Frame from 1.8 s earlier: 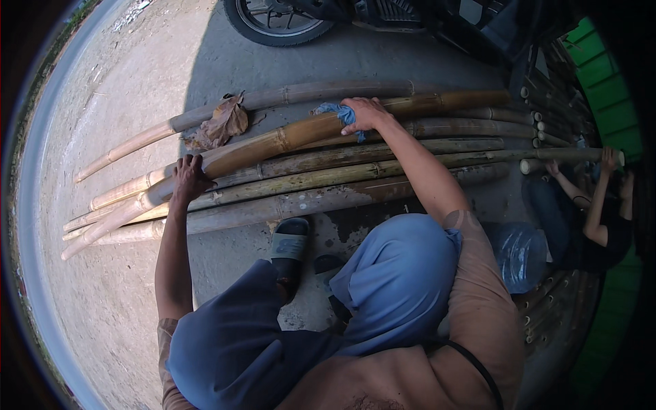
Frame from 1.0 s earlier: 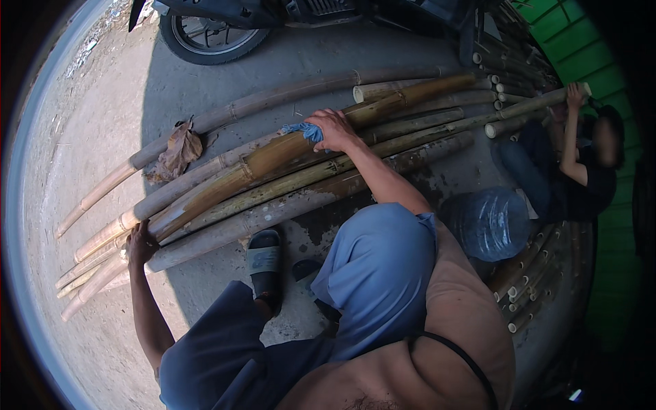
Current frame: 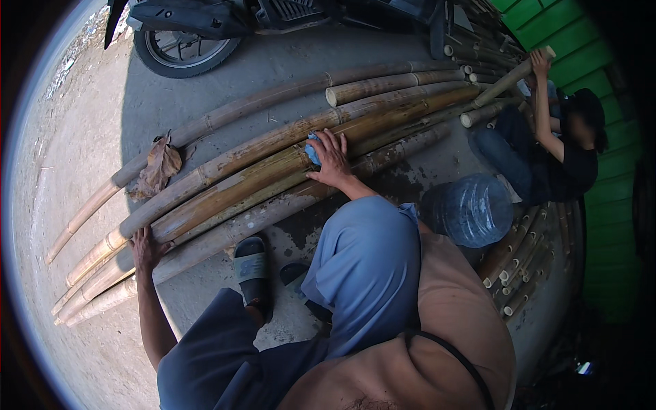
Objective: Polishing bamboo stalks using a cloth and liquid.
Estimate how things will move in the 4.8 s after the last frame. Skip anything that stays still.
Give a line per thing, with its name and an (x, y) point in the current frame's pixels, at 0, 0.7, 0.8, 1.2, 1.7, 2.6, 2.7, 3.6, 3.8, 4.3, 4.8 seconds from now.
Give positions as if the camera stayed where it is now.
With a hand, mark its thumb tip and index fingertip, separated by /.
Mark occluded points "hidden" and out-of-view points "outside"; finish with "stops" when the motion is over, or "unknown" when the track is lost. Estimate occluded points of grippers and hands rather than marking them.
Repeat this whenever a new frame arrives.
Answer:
long thick bamboo pole: (241, 188) (240, 160) (248, 163) (267, 158) (262, 162) (266, 155) (269, 155) (268, 161) (273, 166) (273, 164) (269, 162)
blue cloth: (313, 151) (366, 96) (375, 102) (253, 152) (322, 113) (256, 150) (249, 155) (301, 127) (337, 117) (251, 160) (328, 111)
left hand: (170, 247)/(149, 225) (173, 227)/(159, 199) (187, 221)/(174, 192) (220, 208)/(210, 180) (198, 226)/(182, 198) (211, 207)/(209, 179) (209, 207)/(206, 179) (209, 208)/(209, 190) (218, 216)/(218, 197) (225, 217)/(220, 182) (224, 214)/(217, 183)
right hand: (311, 165)/(312, 143) (370, 108)/(363, 86) (380, 108)/(375, 88) (247, 156)/(257, 144) (319, 114)/(323, 114) (268, 145)/(271, 141) (256, 153)/(258, 148) (303, 122)/(306, 121) (338, 112)/(341, 111) (253, 161)/(257, 156) (329, 111)/(330, 110)

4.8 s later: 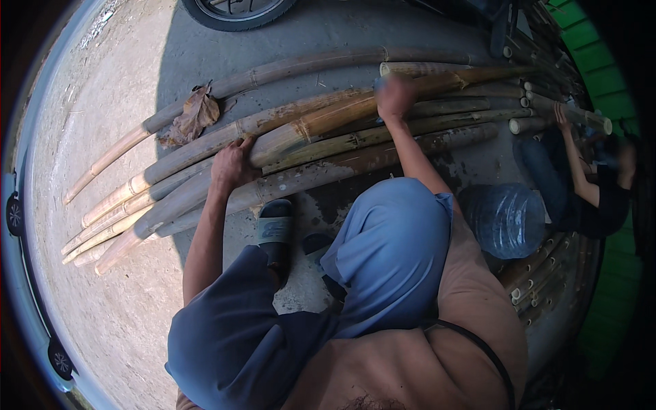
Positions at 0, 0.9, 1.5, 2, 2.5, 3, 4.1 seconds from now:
long thick bamboo pole: (312, 126) (307, 134) (308, 132) (304, 132) (300, 135) (303, 135) (298, 138)
blue cloth: (380, 85) (363, 91) (398, 82) (298, 119) (349, 95) (361, 93) (340, 105)
right hand: (381, 85)/(382, 85) (367, 91)/(367, 87) (398, 84)/(397, 80) (309, 120)/(309, 115) (354, 98)/(355, 94) (368, 94)/(367, 89) (348, 105)/(349, 102)

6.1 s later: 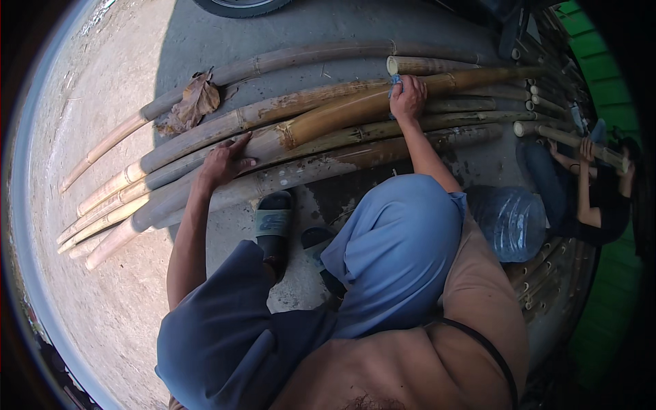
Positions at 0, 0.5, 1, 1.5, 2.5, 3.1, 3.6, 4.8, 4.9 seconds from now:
long thick bamboo pole: (298, 130) (298, 132) (292, 130) (295, 131) (287, 134) (292, 141) (293, 141) (341, 125) (346, 123)
blue cloth: (396, 86) (286, 122) (318, 104) (400, 85) (529, 169) hidden hidden (405, 152) (387, 144)
left hand: (257, 166)/(248, 137) (247, 176)/(242, 144) (244, 174)/(243, 140) (243, 177)/(250, 151) (241, 181)/(236, 148) (212, 204)/(198, 173) (214, 206)/(204, 172) (235, 197)/(233, 159) (242, 197)/(238, 158)
right hand: (394, 84)/(396, 80) (291, 129)/(290, 118) (322, 107)/(325, 100) (396, 85)/(399, 79) (545, 149)/(545, 149) (497, 194)/(498, 190) (510, 197)/(512, 189) (406, 150)/(409, 139) (387, 139)/(384, 136)

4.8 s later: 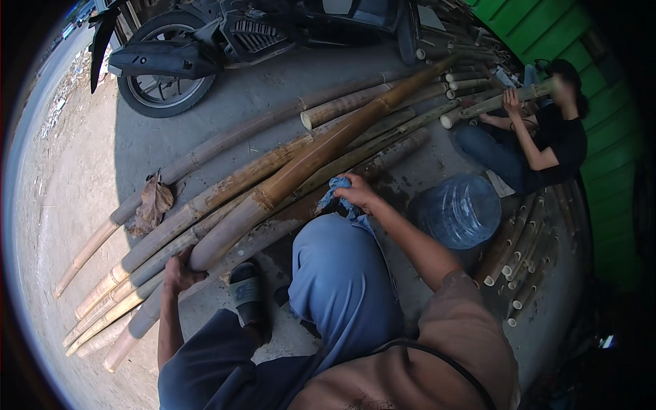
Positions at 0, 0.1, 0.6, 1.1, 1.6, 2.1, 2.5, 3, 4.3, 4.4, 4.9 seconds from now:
long thick bamboo pole: (275, 191) (278, 188) (310, 163) (279, 195) (248, 212) (245, 219) (248, 221) (223, 238) (226, 217) (223, 216) (230, 212)
blue cloth: (337, 194) (320, 193) (321, 172) (231, 223) (293, 156) (292, 158) (277, 174) (264, 187) (217, 212) (247, 187) (216, 210)
left hand: (206, 278)/(195, 246) (211, 276)/(199, 244) (245, 241)/(233, 211) (245, 244)/(227, 219) (241, 239)/(223, 217) (185, 306)/(165, 282) (179, 289)/(170, 275) (182, 299)/(174, 277) (186, 273)/(169, 255) (186, 275)/(167, 257) (191, 272)/(168, 253)
right hand: (336, 192)/(338, 180) (317, 189)/(315, 186) (322, 153)/(332, 152) (233, 228)/(233, 215) (296, 156)/(301, 151) (296, 156)/(300, 151) (280, 174)/(281, 168) (269, 189)/(269, 180) (233, 215)/(225, 207) (257, 185)/(252, 175) (225, 211)/(223, 202)

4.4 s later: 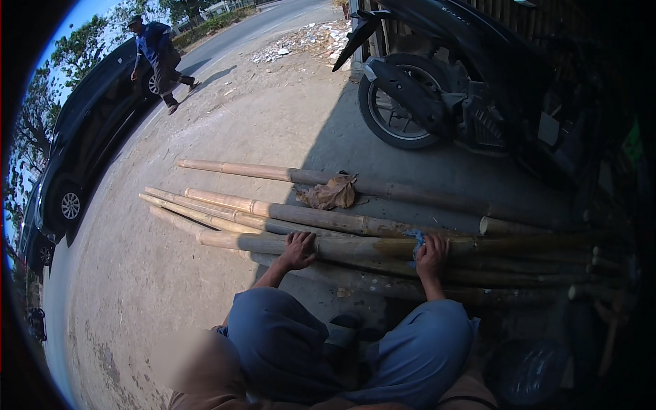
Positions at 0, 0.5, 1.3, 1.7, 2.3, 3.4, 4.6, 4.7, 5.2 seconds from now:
long thick bamboo pole: (383, 248) (390, 249) (389, 250) (384, 250) (387, 254) (395, 255) (392, 251) (393, 247) (401, 252)
blue cloth: (417, 243) (383, 240) (382, 238) (458, 238) (468, 243) (396, 246) (403, 248) (410, 247) (414, 242)
left hand: (316, 259)/(314, 235) (321, 261)/(318, 234) (320, 262)/(317, 235) (323, 267)/(320, 237) (324, 262)/(321, 240) (313, 258)/(312, 238) (331, 255)/(323, 235) (331, 256)/(325, 237) (331, 262)/(329, 235)
right hand: (425, 247)/(427, 238) (389, 246)/(392, 239) (390, 245)/(391, 238) (460, 239)/(463, 237) (471, 245)/(475, 240) (398, 255)/(400, 243) (407, 251)/(405, 238) (412, 249)/(411, 236) (416, 245)/(419, 239)

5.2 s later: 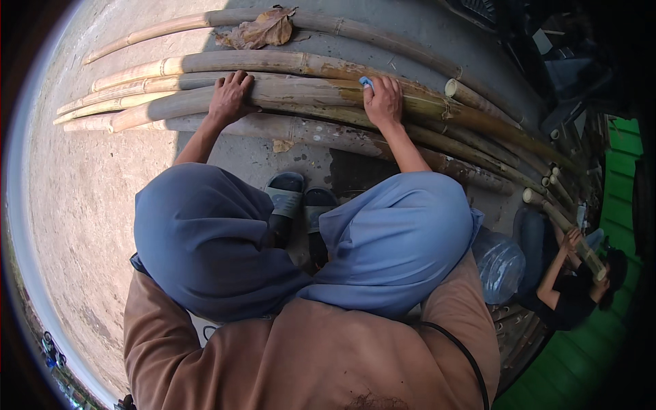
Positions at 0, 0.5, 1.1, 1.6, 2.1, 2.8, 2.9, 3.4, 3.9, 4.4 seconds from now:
long thick bamboo pole: (348, 93) (338, 103) (330, 111) (333, 109) (335, 111) (324, 114) (323, 112) (327, 114) (320, 112) (323, 118)
blue cloth: (366, 83) (428, 99) (400, 109) (404, 104) (328, 102) (310, 105) (344, 103) (322, 106) (432, 114) (326, 107)
left hand: (259, 110)/(254, 78) (252, 120)/(254, 94) (235, 159)/(232, 135) (231, 263)/(222, 255) (202, 151)/(185, 138) (250, 134)/(256, 105) (250, 135)/(255, 104) (254, 128)/(258, 105) (267, 130)/(262, 97) (260, 137)/(267, 107)
right hand: (369, 87)/(372, 80) (429, 100)/(433, 97) (407, 104)/(411, 99) (409, 100)/(413, 95) (332, 103)/(335, 94) (315, 113)/(320, 102) (348, 110)/(353, 99) (321, 117)/(326, 103) (436, 114)/(442, 109) (330, 110)/(336, 100)

